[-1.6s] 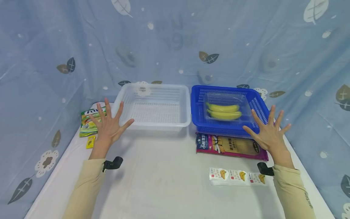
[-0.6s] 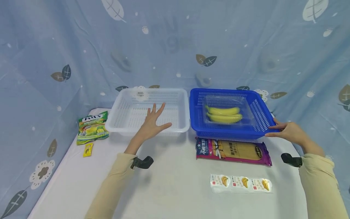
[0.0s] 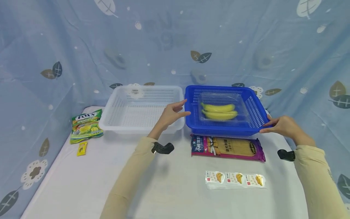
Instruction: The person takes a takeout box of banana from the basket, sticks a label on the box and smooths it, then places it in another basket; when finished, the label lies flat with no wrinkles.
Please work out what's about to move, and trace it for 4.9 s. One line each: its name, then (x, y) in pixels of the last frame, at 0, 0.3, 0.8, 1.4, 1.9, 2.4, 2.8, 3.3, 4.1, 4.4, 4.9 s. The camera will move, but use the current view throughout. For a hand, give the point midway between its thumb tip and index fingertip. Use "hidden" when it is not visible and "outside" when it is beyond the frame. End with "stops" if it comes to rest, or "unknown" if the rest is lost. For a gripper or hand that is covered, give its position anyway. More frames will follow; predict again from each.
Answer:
clear plastic takeout box of bananas: (221, 109) (221, 109) (221, 109) (221, 109) (223, 109) (223, 108) (222, 106) (217, 106) (199, 114) (189, 124) (177, 138)
left hand: (190, 106) (203, 106) (213, 106) (213, 106) (217, 109) (217, 109) (213, 108) (205, 108) (180, 121) (168, 132) (153, 153)

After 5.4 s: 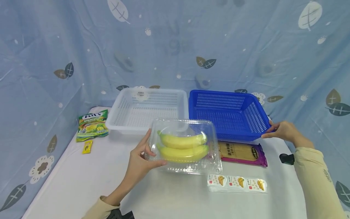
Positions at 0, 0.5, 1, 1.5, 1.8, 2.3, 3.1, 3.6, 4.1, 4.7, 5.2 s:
clear plastic takeout box of bananas: (183, 146) (165, 163) (148, 162) (148, 159) stops
left hand: (159, 161) (139, 181) (122, 179) (122, 174) (123, 172) (127, 172) (202, 176) (212, 176) stops
right hand: (267, 138) (268, 138) (268, 138) (267, 136) (265, 133) (264, 140) (235, 174) (228, 177) (227, 176) (223, 179) (223, 180)

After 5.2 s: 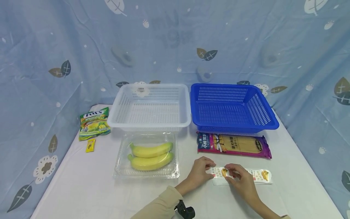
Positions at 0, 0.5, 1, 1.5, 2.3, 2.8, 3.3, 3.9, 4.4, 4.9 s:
white banana label sticker: (220, 172) (220, 173) (220, 174) (222, 172) (222, 173) (222, 172) (223, 173) (234, 171) (232, 161) (226, 156)
left hand: (216, 173) (216, 172) (215, 172) (217, 169) (216, 170) (218, 170) (216, 169) (216, 169) (191, 168) (128, 163)
right hand: (228, 175) (227, 177) (231, 177) (232, 173) (232, 175) (232, 174) (234, 175) (246, 172) (243, 163) (237, 158)

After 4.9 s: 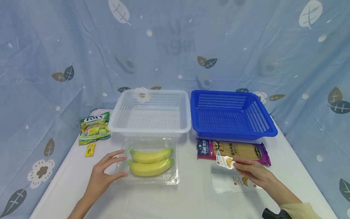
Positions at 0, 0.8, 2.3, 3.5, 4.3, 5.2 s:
white banana label sticker: (225, 162) (213, 156) (172, 149) (150, 154) stops
right hand: (237, 164) (223, 156) (182, 146) (152, 147) (148, 148) (147, 157)

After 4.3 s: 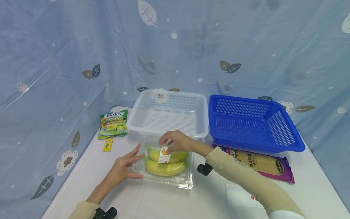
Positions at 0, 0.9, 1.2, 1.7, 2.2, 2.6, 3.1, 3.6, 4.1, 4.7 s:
clear plastic takeout box of bananas: (165, 162) (165, 162) (165, 162) (165, 162) (165, 162) (166, 162) (170, 163) (174, 163) (177, 160) (177, 146)
white banana label sticker: (165, 155) (164, 157) (166, 155) (166, 156) (166, 156) (166, 157) (171, 159) (176, 157) (179, 152) (180, 139)
left hand: (144, 168) (144, 168) (144, 167) (137, 136) (135, 130) stops
right hand: (164, 150) (162, 159) (164, 166) (175, 173) (176, 173) (177, 178) (185, 180) (191, 178) (196, 175) (197, 161)

